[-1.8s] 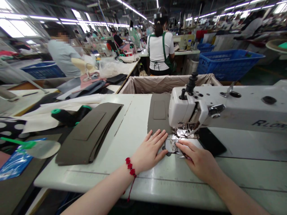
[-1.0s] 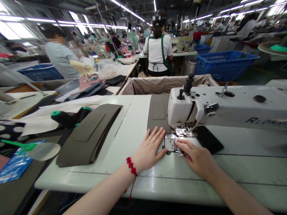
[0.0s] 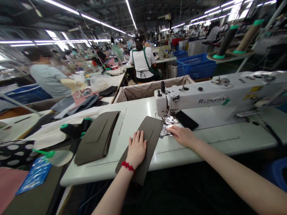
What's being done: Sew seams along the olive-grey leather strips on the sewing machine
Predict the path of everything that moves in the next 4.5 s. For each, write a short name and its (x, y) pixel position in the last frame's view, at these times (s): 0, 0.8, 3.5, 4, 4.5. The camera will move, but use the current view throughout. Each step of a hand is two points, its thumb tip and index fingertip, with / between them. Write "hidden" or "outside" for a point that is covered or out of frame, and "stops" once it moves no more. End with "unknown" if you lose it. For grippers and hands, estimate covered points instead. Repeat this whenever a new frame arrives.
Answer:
olive-grey leather strip: (143, 145) (160, 148) hidden hidden (102, 128)
olive-grey leather strip: hidden hidden outside outside (228, 167)
small metal thread snips: (172, 134) (198, 163) outside outside (259, 164)
left hand: (144, 141)/(142, 132) (163, 156)/(165, 141) unknown
right hand: (175, 135)/(169, 130) (196, 167)/(197, 171) (281, 199)/(281, 194) outside (253, 167)/(262, 179)

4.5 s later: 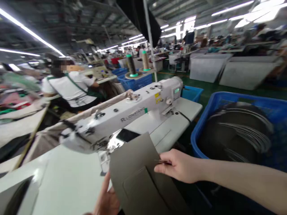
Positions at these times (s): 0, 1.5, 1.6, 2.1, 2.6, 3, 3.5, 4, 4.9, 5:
olive-grey leather strip: (141, 185) (99, 204) (99, 204) (98, 201) (97, 199) (95, 188) (92, 179) (87, 169) (81, 157) (80, 155)
small metal thread snips: (163, 162) (115, 169) (116, 169) (115, 169) (116, 168) (115, 169) (116, 169) (116, 168) (118, 167) (118, 167)
right hand: (157, 171)/(169, 172) (119, 165)/(108, 163) stops

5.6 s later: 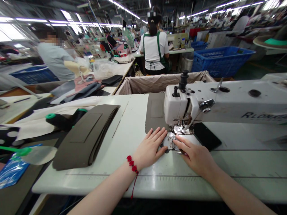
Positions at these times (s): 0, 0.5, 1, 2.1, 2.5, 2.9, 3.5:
olive-grey leather strip: hidden hidden (157, 110) (142, 209) (154, 200) (158, 191) hidden
small metal thread snips: (182, 152) (181, 152) (182, 151) outside (207, 214) (215, 209) (208, 203)
right hand: (184, 151)/(174, 141) (184, 152)/(174, 141) (183, 151)/(174, 141) outside outside outside (206, 213)/(207, 214)

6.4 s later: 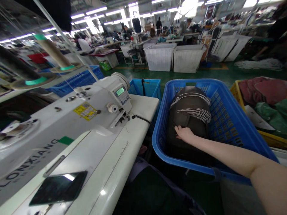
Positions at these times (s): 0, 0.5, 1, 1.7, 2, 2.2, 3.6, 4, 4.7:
olive-grey leather strip: (182, 127) (177, 136) hidden outside outside hidden outside outside outside
small metal thread snips: (178, 128) (179, 115) hidden outside outside outside outside outside outside
right hand: (177, 136)/(176, 131) (177, 119)/(178, 118) unknown

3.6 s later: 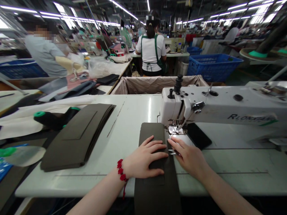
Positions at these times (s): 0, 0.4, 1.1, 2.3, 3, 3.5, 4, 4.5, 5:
olive-grey leather strip: (155, 161) (154, 149) (153, 130) (152, 111) (151, 111) (149, 114) (126, 165) (149, 174) hidden
small metal thread snips: (174, 152) (174, 153) (174, 153) (177, 154) (176, 153) (176, 153) (183, 157) outside (203, 205)
left hand: (164, 173)/(170, 156) (162, 160)/(169, 154) (160, 157)/(168, 153) (160, 149)/(162, 134) (160, 149)/(159, 132) (156, 144)/(153, 131) (135, 166)/(137, 148) (154, 187)/(161, 165) unknown
right hand: (178, 152)/(169, 140) (178, 152)/(169, 141) (178, 153)/(169, 141) (179, 152)/(170, 141) (179, 152)/(169, 141) (179, 152)/(169, 142) (184, 159)/(177, 151) outside (201, 214)/outside

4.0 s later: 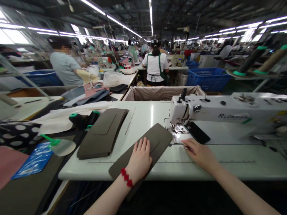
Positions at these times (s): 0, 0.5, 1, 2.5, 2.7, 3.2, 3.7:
olive-grey leather strip: (143, 154) (163, 159) hidden (165, 160) stops
small metal thread snips: (187, 148) (202, 190) (205, 183) (155, 163) (152, 163) (149, 163) (151, 159)
left hand: (150, 155)/(151, 142) (167, 169)/(171, 153) unknown
right hand: (189, 149)/(183, 143) (202, 192)/(200, 198) (203, 188)/(205, 196) (155, 166)/(161, 166) (152, 165)/(158, 165) (148, 165)/(154, 164) (153, 160)/(158, 162)

